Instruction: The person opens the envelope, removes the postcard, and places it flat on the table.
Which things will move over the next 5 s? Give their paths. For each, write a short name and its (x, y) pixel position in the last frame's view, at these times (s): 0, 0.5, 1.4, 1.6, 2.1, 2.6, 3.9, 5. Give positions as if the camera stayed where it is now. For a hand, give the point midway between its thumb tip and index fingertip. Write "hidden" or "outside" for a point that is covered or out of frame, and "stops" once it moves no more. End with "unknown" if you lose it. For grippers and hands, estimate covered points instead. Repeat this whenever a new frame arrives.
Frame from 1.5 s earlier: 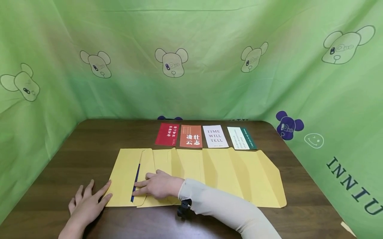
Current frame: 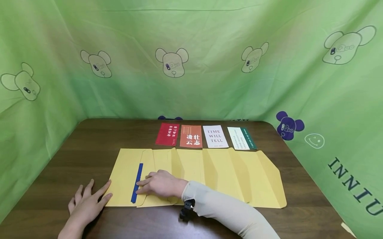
right hand: (150, 192) (151, 191) (152, 178) (152, 175) (153, 171) (155, 171) (158, 178) (157, 176)

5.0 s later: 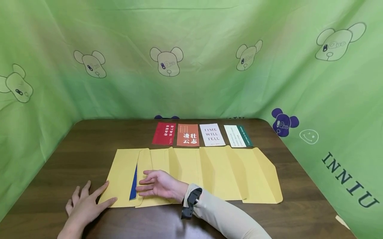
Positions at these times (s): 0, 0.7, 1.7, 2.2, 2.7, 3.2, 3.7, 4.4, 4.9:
right hand: (154, 176) (150, 179) (143, 186) (143, 186) (144, 187) (146, 188) (149, 188) (154, 187) (158, 187)

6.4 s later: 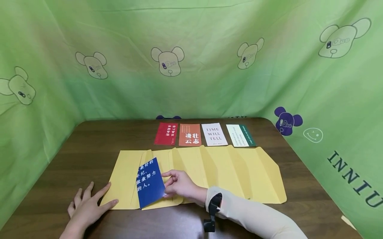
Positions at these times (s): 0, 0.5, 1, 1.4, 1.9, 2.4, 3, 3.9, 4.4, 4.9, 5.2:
blue postcard with white text: (149, 183) (153, 180) (156, 174) (156, 170) (151, 159) (146, 155) (143, 147) (145, 132) (144, 133) (142, 138) (141, 137)
right hand: (172, 184) (177, 179) (182, 173) (182, 169) (177, 161) (171, 157) (168, 149) (166, 136) (164, 137) (162, 140) (161, 139)

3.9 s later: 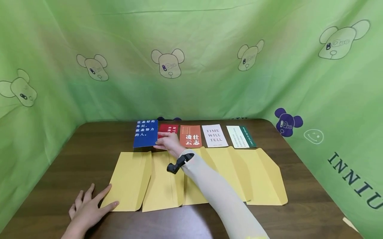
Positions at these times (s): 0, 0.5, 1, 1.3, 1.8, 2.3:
blue postcard with white text: (145, 133) (145, 135) (142, 139) stops

